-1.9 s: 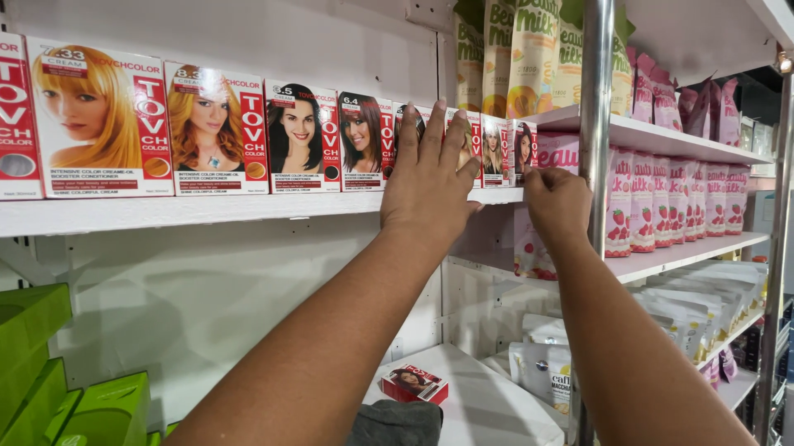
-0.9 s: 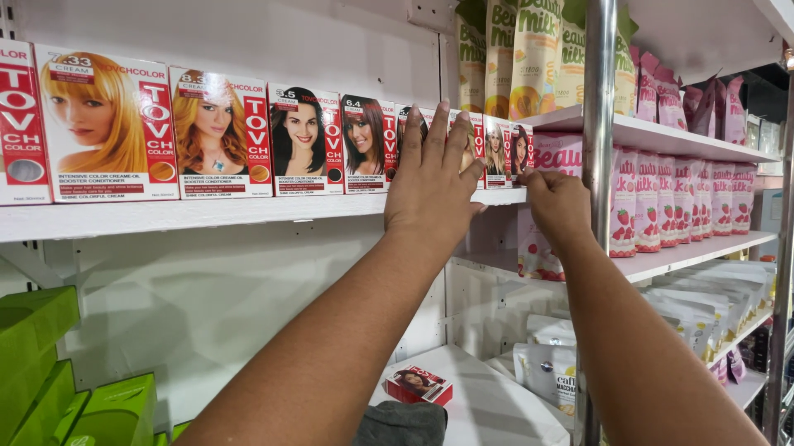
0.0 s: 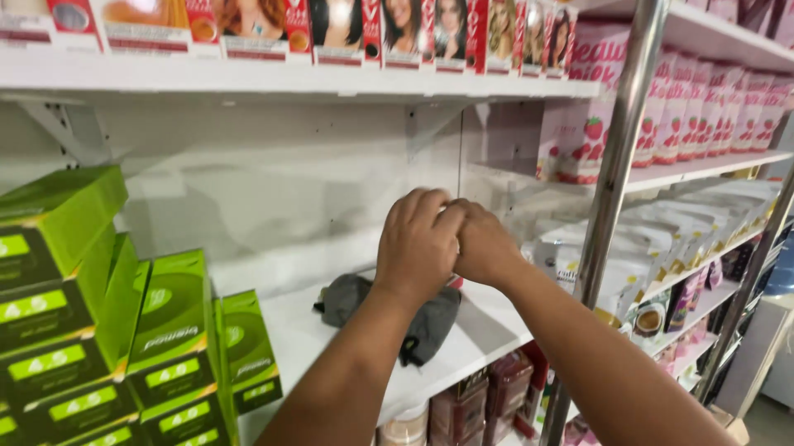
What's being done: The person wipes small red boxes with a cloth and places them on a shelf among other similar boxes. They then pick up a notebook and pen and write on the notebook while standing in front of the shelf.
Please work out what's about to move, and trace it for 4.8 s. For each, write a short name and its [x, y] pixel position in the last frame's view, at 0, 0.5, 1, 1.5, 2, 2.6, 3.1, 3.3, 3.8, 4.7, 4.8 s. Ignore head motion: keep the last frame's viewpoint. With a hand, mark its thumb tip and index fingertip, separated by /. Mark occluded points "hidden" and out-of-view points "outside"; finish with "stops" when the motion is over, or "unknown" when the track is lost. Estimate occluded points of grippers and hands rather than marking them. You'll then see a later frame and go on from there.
small red hair dye box: [455, 281] [406, 275] [314, 279] [305, 278] [300, 260] [303, 274] [302, 284] [313, 284] [321, 304] [297, 301] [303, 299]
gray cleaning cloth: [403, 317] [403, 317] [403, 317] [428, 320] [377, 276] [406, 271] [427, 265] [381, 291] [398, 298] [389, 345] [392, 332]
left hand: [450, 233]/[461, 213] [393, 310]/[375, 294] [305, 264]/[345, 255] [284, 265]/[334, 256] [308, 259]/[351, 253] [291, 263]/[328, 247] [309, 268]/[321, 267] [318, 269]/[341, 272] [337, 277]/[336, 265] [284, 285]/[297, 278] [290, 287]/[305, 280]
right hand: [442, 247]/[439, 219] [411, 292]/[430, 257] [368, 261]/[362, 270] [402, 309]/[410, 287] [316, 280]/[363, 218] [377, 266]/[425, 216] [394, 269]/[440, 235] [338, 327]/[378, 249] [379, 295]/[406, 245] [347, 355]/[349, 290] [355, 333]/[359, 284]

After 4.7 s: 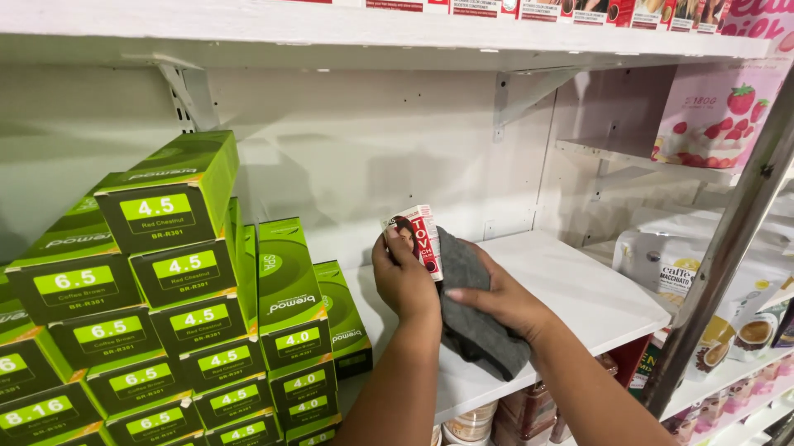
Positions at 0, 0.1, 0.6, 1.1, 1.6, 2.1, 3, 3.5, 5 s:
small red hair dye box: [418, 242] [419, 242] [419, 239] [451, 230] [423, 219] [573, 145] outside outside outside
gray cleaning cloth: [474, 304] [478, 292] [478, 291] [494, 275] [490, 321] [521, 281] stops
left hand: [390, 232]/[398, 229] [392, 236]/[402, 232] [386, 233]/[404, 227] [461, 231]/[441, 218] [431, 218]/[406, 201] [569, 169]/[561, 149] [638, 43]/outside [651, 34]/outside [687, 35]/outside
right hand: [450, 301]/[448, 244] [459, 282]/[458, 239] [482, 254]/[456, 244] [483, 248]/[489, 213] [458, 277]/[454, 257] [573, 230]/[597, 169] outside [738, 13]/outside [761, 9]/outside

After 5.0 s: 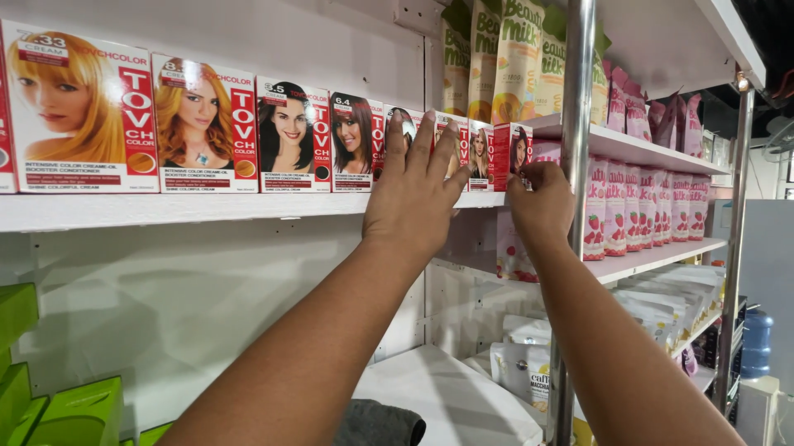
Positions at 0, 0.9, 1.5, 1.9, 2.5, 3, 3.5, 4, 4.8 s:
left hand: [453, 207]/[464, 163] [454, 207]/[460, 161] [449, 205]/[455, 165] [450, 205]/[453, 167] [450, 207]/[438, 171] [449, 205]/[440, 175] [487, 125]/[476, 112] [478, 127]/[476, 112] [480, 129]/[476, 112]
right hand: [513, 178]/[529, 172] [515, 178]/[522, 181] [508, 179]/[522, 176] [508, 176]/[522, 170] [503, 178]/[521, 180] [506, 178]/[518, 182] [501, 182]/[548, 156] [496, 183]/[527, 163] [506, 178]/[525, 179]

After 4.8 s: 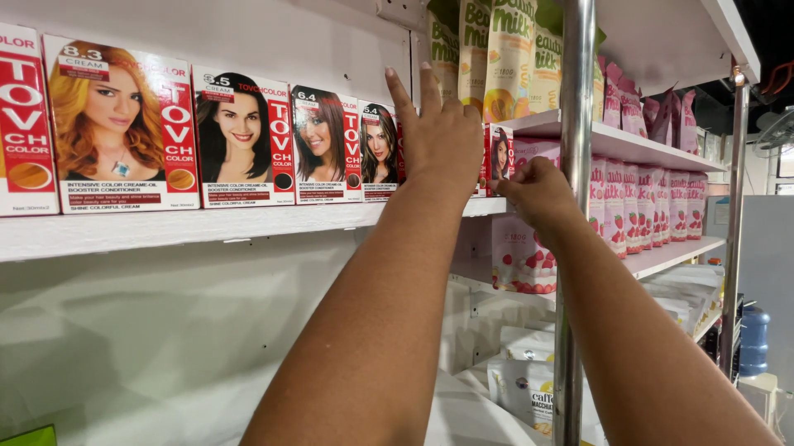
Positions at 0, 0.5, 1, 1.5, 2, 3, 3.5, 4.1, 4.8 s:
small red hair dye box: [500, 157] [498, 157] [497, 158] [488, 164] [467, 172] hidden hidden hidden hidden
left hand: [465, 130]/[460, 111] [464, 134]/[460, 110] [465, 133]/[461, 109] [462, 159]/[450, 154] [389, 317]/[377, 253] outside outside outside outside
right hand: [495, 182]/[514, 183] [495, 185]/[502, 194] [496, 185]/[497, 193] [500, 180]/[508, 173] [424, 237]/[407, 210] outside outside outside outside

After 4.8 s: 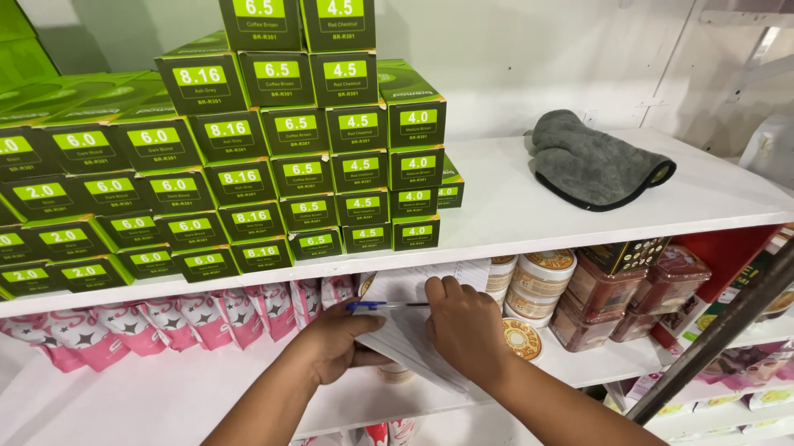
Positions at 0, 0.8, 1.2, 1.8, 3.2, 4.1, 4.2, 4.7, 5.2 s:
lined notebook: [416, 325] [549, 351] [604, 337] [624, 189] [580, 200] [574, 206] [575, 212] [552, 207] [552, 207]
blue ballpoint pen: [391, 305] [650, 181] [785, 165] [789, 130] [630, 146] [632, 126] [676, 141] outside outside
left hand: [381, 319]/[386, 310] [458, 361]/[476, 299] [518, 289]/[550, 257] [539, 148]/[568, 140] [574, 239]/[576, 214] [544, 269]/[556, 228] [536, 271]/[548, 233] [533, 245]/[543, 224] [527, 243]/[529, 229]
right hand: [435, 317]/[441, 303] [601, 263]/[586, 249] [687, 138]/[664, 128] [675, 122]/[648, 103] [587, 148]/[606, 141] [600, 128]/[622, 107] [590, 119]/[580, 137] [596, 9]/outside outside

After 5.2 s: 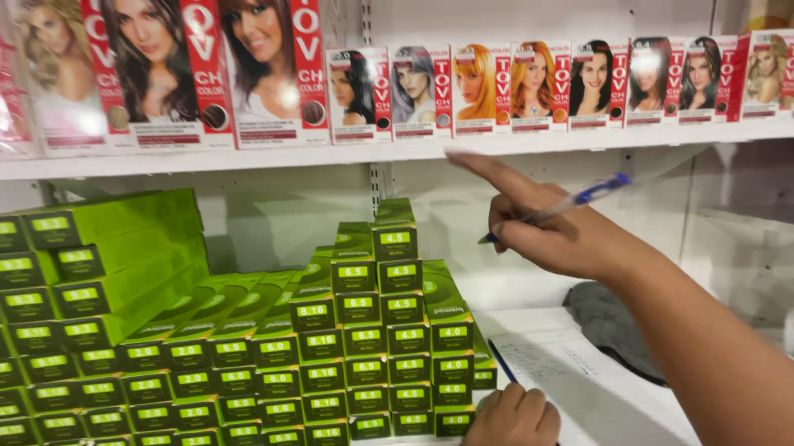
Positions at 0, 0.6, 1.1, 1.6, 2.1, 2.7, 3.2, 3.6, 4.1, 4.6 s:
blue ballpoint pen: [556, 208] [577, 305] [569, 310] [566, 314] [567, 312] [572, 317] [574, 311] [584, 308] stops
left hand: [546, 424]/[546, 408] [540, 426]/[549, 398] [544, 413]/[539, 394] [544, 414]/[537, 398] [544, 413]/[537, 398] [539, 412]/[533, 384] [538, 411]/[537, 376] [543, 408]/[538, 377] [536, 410]/[541, 376] [543, 409]/[544, 377]
right hand: [504, 234]/[462, 156] [521, 318]/[552, 336] [519, 334]/[546, 343] [518, 342]/[542, 351] [521, 340]/[543, 347] [521, 340]/[546, 349] [523, 340]/[550, 349] [530, 322]/[550, 334] [526, 340]/[555, 348] [528, 339]/[556, 348]

